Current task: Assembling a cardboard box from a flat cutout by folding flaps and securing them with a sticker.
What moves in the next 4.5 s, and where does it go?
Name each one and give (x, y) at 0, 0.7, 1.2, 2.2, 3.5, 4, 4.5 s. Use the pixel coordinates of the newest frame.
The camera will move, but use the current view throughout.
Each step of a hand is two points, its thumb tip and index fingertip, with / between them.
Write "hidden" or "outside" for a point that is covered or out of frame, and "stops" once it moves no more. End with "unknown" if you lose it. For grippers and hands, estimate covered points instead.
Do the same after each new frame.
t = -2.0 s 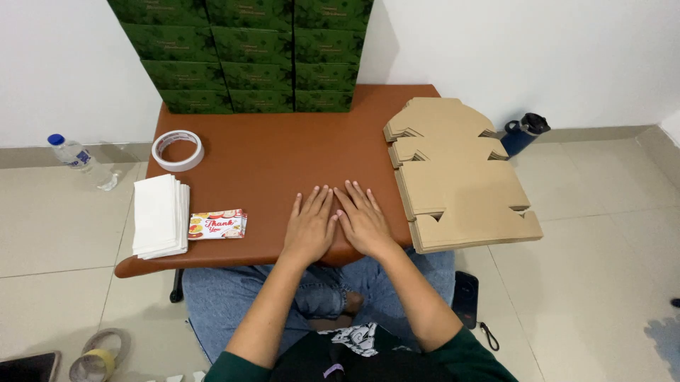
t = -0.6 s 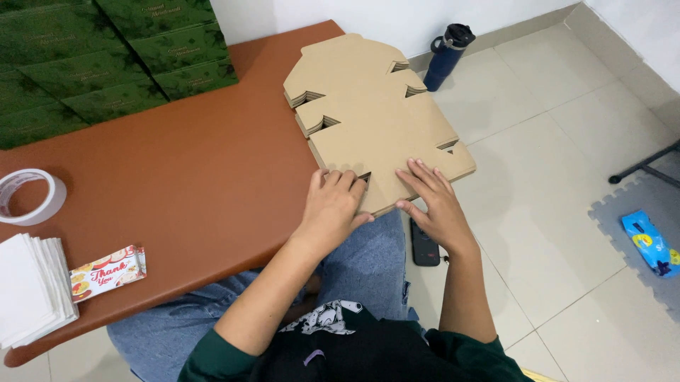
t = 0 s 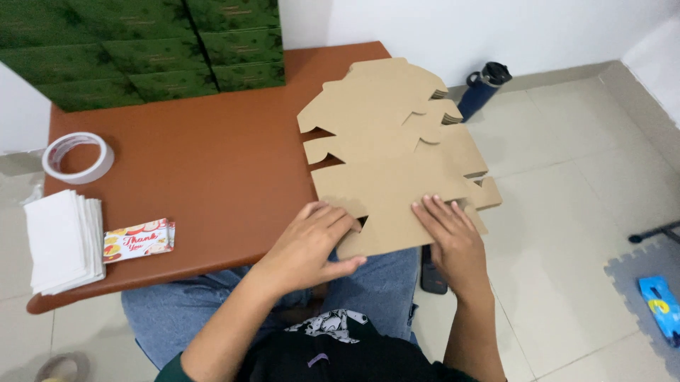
cardboard box cutout with green printed side: (380, 157) (253, 185) (250, 170) (252, 173) (247, 166) (245, 167) (264, 190)
left hand: (361, 261)/(357, 232) (224, 299)/(222, 257) (241, 245)/(240, 239) (259, 223)/(254, 199) (230, 223)/(213, 193) (243, 231)/(222, 202) (235, 271)/(235, 230)
right hand: (433, 228)/(411, 206) (299, 251)/(278, 237) (288, 227)/(279, 226) (277, 215)/(276, 188) (234, 240)/(248, 197) (264, 225)/(271, 185) (324, 245)/(298, 210)

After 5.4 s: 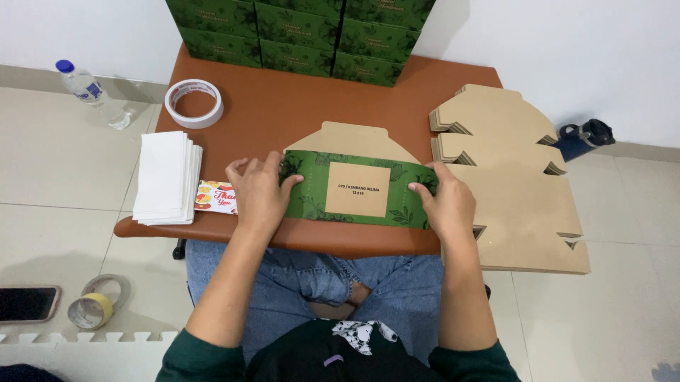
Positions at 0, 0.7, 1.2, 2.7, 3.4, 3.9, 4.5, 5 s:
cardboard box cutout with green printed side: (357, 178) (353, 179) (355, 182) (357, 177) (354, 162) (348, 179) (352, 156) (347, 154)
left hand: (299, 179)/(282, 162) (337, 189)/(335, 165) (331, 180)/(309, 146) (305, 176)/(300, 139) (282, 164)/(303, 155) (282, 195)/(301, 189) (294, 154)/(289, 137) (293, 148)/(284, 134)
right hand: (413, 188)/(424, 174) (374, 199)/(387, 173) (317, 206)/(317, 169) (404, 181)/(415, 147) (427, 163)/(395, 155) (423, 192)/(394, 187) (404, 155)/(401, 148) (396, 149)/(400, 135)

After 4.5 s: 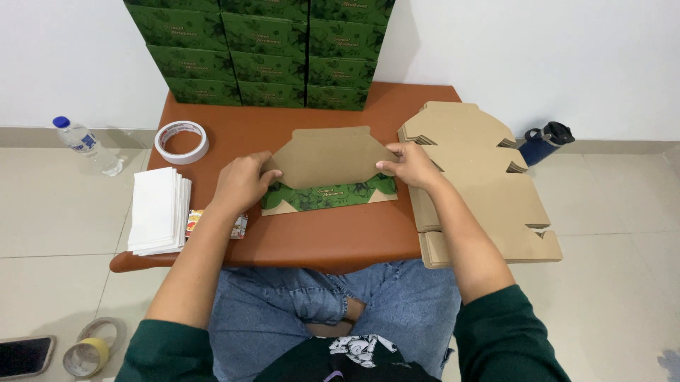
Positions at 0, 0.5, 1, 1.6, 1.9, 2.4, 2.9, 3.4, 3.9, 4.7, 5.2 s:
left hand: (276, 175)/(271, 161) (276, 171)/(267, 160) (305, 175)/(306, 158) (309, 145)/(295, 127) (309, 142)/(302, 134) (301, 147)/(300, 144) (284, 140)/(294, 135) (283, 138)/(281, 119) (320, 159)/(321, 153) (313, 153)/(316, 137) (311, 151)/(314, 135)
right hand: (377, 168)/(374, 161) (371, 164)/(374, 151) (352, 165)/(350, 149) (334, 152)/(333, 132) (338, 144)/(334, 133) (337, 147)/(331, 139) (321, 160)/(314, 144) (297, 167)/(292, 141) (348, 159)/(358, 140) (344, 165)/(348, 133) (326, 163)/(337, 145)

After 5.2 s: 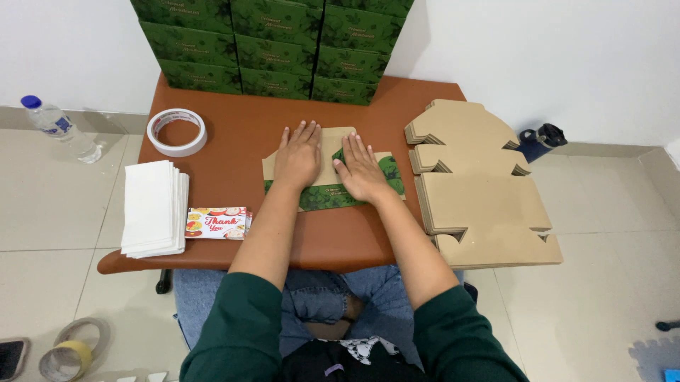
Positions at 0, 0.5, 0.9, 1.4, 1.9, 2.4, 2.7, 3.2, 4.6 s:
cardboard box cutout with green printed side: (330, 171) (330, 171) (333, 171) (333, 172) (330, 172) (335, 170) (336, 170) (312, 157) (304, 178)
left hand: (317, 145)/(320, 128) (300, 160)/(271, 137) (307, 163)/(291, 126) (332, 181)/(310, 155) (324, 140)/(306, 119) (321, 138)/(307, 121) (310, 132)/(303, 127) (246, 105)/(239, 101) (187, 181)/(179, 179)
right hand: (334, 160)/(344, 140) (335, 140)/(340, 120) (336, 139)/(339, 120) (337, 139)/(338, 121) (339, 139)/(340, 121) (335, 188)/(348, 164) (340, 227)/(343, 196) (348, 207)/(349, 188) (392, 192)/(391, 183)

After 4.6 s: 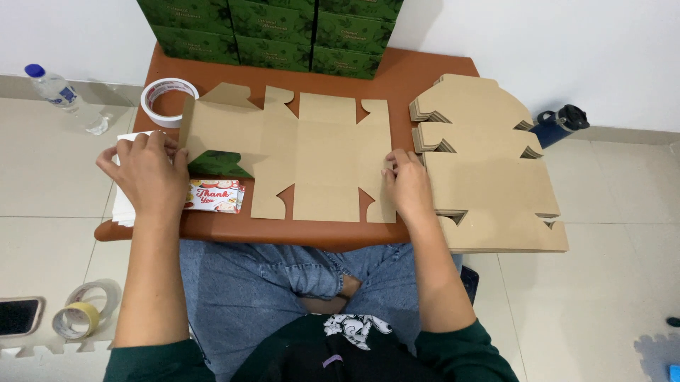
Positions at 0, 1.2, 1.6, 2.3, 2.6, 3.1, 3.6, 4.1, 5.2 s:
left hand: (179, 153)/(170, 152) (366, 212)/(361, 166) (365, 214)/(367, 187) (363, 213)/(367, 185) (346, 232)/(346, 174) (350, 242)/(338, 181) (333, 238)/(316, 188) (308, 211)/(294, 175) (291, 209)/(293, 165)
right hand: (389, 172)/(388, 163) (391, 183)/(395, 171) (388, 187)/(382, 163) (379, 206)/(383, 182) (383, 204)/(384, 182) (366, 204)/(369, 178) (350, 238)/(365, 197) (365, 221)/(360, 190) (361, 179)/(371, 183)

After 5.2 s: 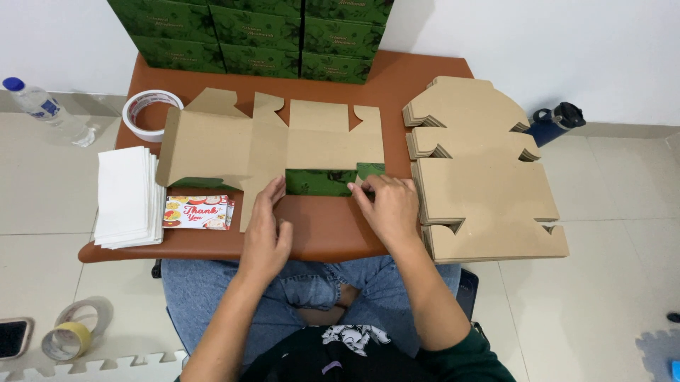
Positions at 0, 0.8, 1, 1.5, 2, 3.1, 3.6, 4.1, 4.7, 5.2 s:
cardboard box cutout with green printed side: (283, 154) (280, 150) (279, 150) (291, 139) (301, 136) (304, 136) (302, 137) (302, 137) (306, 162) (324, 173)
left hand: (281, 225)/(281, 179) (293, 209)/(294, 180) (279, 208)/(275, 171) (282, 233)/(267, 194) (284, 219)/(278, 165) (304, 210)/(288, 180) (303, 209)/(290, 178) (250, 201)/(245, 190) (212, 140)/(213, 137) (234, 112)/(254, 94)
right hand: (353, 189)/(364, 192) (321, 214)/(317, 191) (300, 210)/(292, 188) (317, 187)/(313, 174) (329, 185)/(324, 174) (304, 204)/(296, 180) (304, 204)/(296, 180) (413, 188)/(423, 148) (378, 238)/(371, 216) (314, 266)/(307, 240)

